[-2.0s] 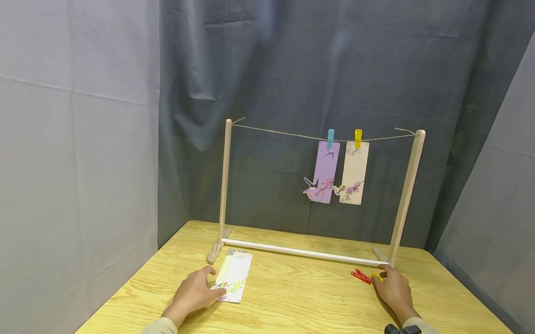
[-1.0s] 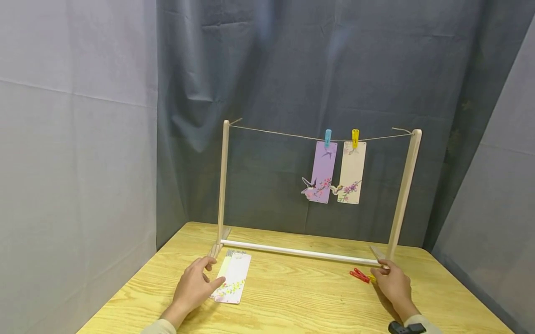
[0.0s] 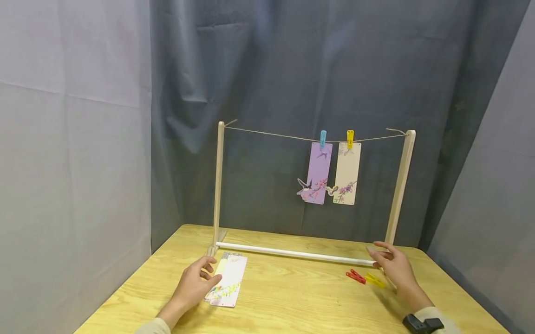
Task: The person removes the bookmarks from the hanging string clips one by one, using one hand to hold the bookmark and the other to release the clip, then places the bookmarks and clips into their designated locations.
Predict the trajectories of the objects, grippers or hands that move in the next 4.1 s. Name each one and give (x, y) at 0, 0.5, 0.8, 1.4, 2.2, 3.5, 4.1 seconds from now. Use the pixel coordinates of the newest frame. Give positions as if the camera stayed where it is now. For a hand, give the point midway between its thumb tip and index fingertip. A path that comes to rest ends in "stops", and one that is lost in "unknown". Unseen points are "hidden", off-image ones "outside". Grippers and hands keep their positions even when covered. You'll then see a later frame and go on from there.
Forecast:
left hand: (231, 267) (239, 253) (241, 242) (254, 219) (262, 210) (277, 200) (295, 194)
right hand: (377, 244) (380, 223) (386, 206) (379, 176) (370, 164) (353, 157) (345, 144)

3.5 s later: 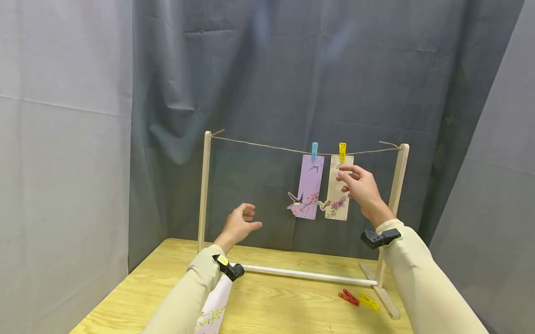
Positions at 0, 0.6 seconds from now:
left hand: (267, 214) (286, 207)
right hand: (345, 170) (338, 156)

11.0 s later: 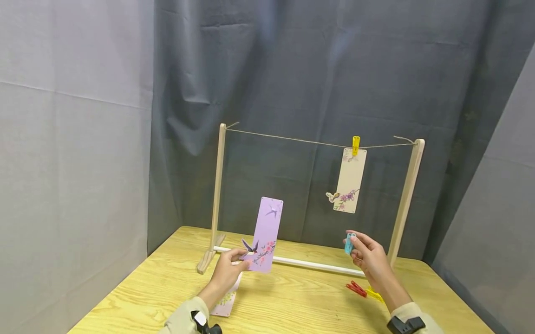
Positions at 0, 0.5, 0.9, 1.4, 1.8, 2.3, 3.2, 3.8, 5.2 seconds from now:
purple bookmark with swallow and blossoms: (266, 235) (258, 248) (254, 253) (247, 259) (243, 262) (245, 269) (240, 275) (237, 282) (233, 293)
blue clothespin: (349, 244) (350, 266) (355, 277) (359, 285) (358, 289) (360, 296) (361, 299) stops
left hand: (258, 255) (250, 267) (244, 272) (236, 277) (231, 280) (231, 285) (228, 289) (230, 290) (229, 297)
right hand: (354, 232) (355, 252) (360, 262) (362, 270) (360, 276) (361, 280) (359, 287) (357, 289) (355, 294)

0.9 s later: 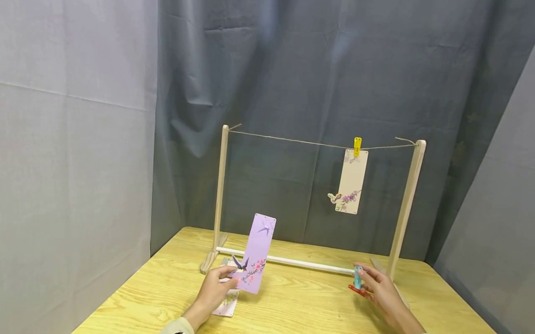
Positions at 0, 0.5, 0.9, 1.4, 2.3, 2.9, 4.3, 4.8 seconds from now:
purple bookmark with swallow and blossoms: (257, 253) (250, 260) (246, 262) (248, 269) (243, 275) (240, 282) (236, 292) (235, 292)
blue clothespin: (357, 277) (361, 285) (360, 290) (363, 296) (363, 299) stops
left hand: (247, 272) (238, 277) (234, 280) (234, 285) (231, 289) (233, 290) (232, 297) (228, 297)
right hand: (362, 263) (365, 271) (362, 276) (363, 281) (361, 287) (360, 289) (357, 294) (357, 295)

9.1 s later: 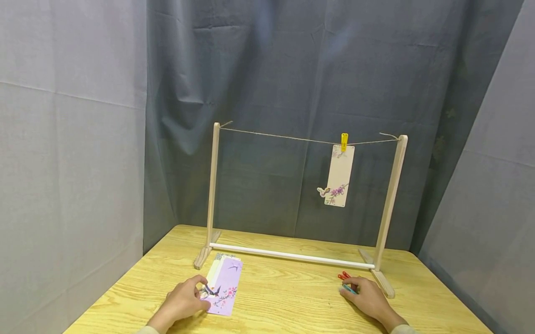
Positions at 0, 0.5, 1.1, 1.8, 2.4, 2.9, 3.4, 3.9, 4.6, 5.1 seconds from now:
left hand: (219, 291) (219, 291) (219, 291) (219, 287) (220, 286) (220, 284) (222, 280) (224, 280) (225, 276) (240, 262)
right hand: (345, 283) (345, 283) (346, 283) (346, 282) (346, 281) (347, 276) (350, 265) (352, 260) (361, 250) (359, 238)

